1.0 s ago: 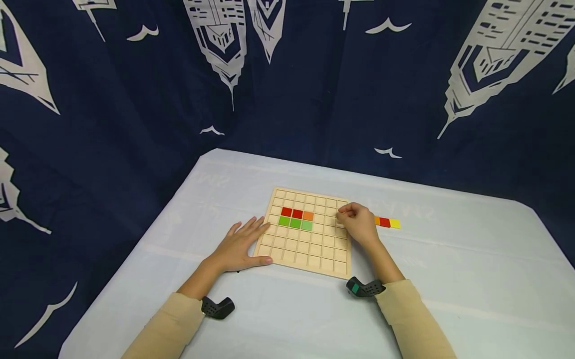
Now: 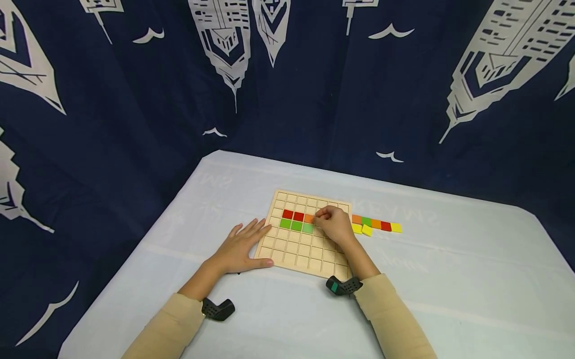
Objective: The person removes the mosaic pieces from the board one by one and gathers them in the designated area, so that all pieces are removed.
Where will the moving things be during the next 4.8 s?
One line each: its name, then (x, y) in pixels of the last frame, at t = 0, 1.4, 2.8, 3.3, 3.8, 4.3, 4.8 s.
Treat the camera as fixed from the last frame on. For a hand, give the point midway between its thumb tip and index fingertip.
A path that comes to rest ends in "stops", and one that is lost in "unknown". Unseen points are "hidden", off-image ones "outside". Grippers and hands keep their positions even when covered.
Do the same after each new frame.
orange square mosaic tile: (309, 218) (308, 218) (320, 216) (331, 222) (349, 224) (369, 229) (380, 234)
right hand: (320, 218) (319, 218) (331, 216) (342, 221) (362, 224) (383, 226) (392, 230)

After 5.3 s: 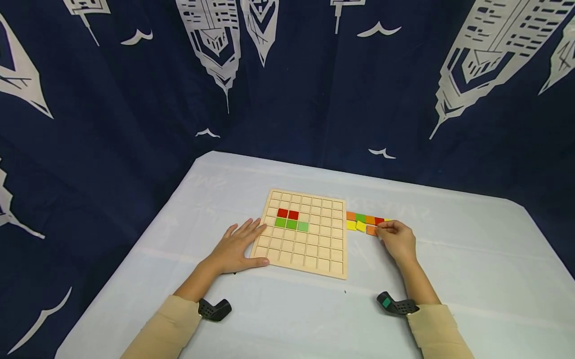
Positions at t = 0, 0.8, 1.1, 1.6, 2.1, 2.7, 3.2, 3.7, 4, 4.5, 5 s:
right hand: (384, 227) (384, 226) (377, 222) (356, 215) (337, 213) (318, 212) (307, 213) stops

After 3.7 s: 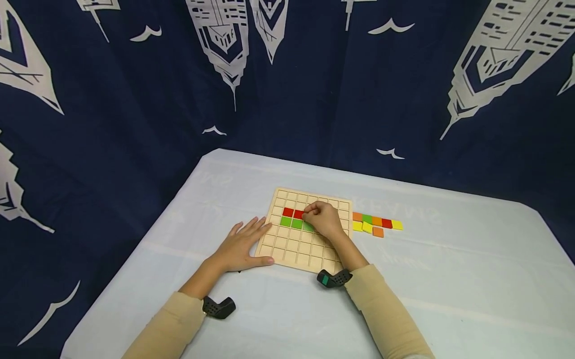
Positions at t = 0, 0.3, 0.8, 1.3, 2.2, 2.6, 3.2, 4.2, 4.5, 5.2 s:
red square mosaic tile: (298, 214) (298, 213) (298, 213) (298, 214) (299, 212) (304, 214) (321, 215) (354, 220) (361, 223) (378, 227)
right hand: (310, 214) (309, 215) (309, 214) (309, 214) (311, 211) (315, 212) (332, 214) (367, 220) (373, 221) (392, 225)

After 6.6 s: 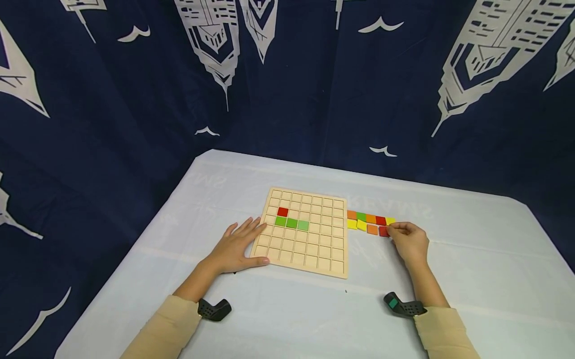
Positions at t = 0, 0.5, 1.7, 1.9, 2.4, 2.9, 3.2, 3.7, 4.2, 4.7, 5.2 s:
right hand: (397, 227) (397, 229) (372, 217) (363, 214) (341, 211) (325, 209) (313, 209) (297, 209) (292, 213) stops

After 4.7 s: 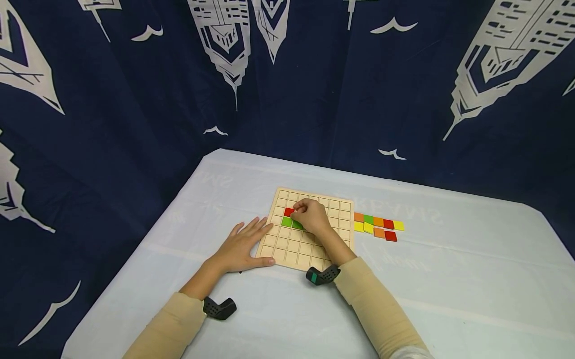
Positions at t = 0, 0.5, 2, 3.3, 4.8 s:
red square mosaic tile: (288, 212) (289, 212) (299, 211) (334, 217) (383, 227)
right hand: (299, 213) (299, 213) (311, 209) (346, 215) (397, 224)

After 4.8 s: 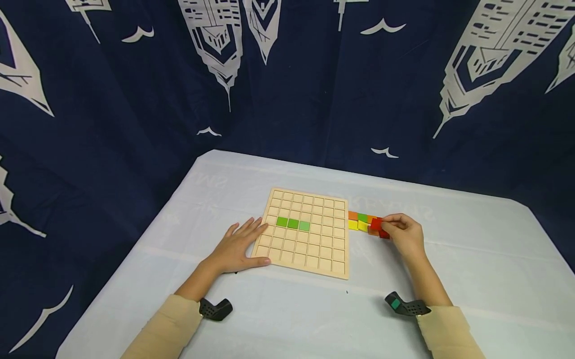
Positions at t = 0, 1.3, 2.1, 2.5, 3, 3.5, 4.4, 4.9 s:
red square mosaic tile: (376, 224) (397, 233) stops
right hand: (389, 222) (409, 228) (404, 228) (390, 222) (371, 218) (358, 216) (323, 219) (316, 223)

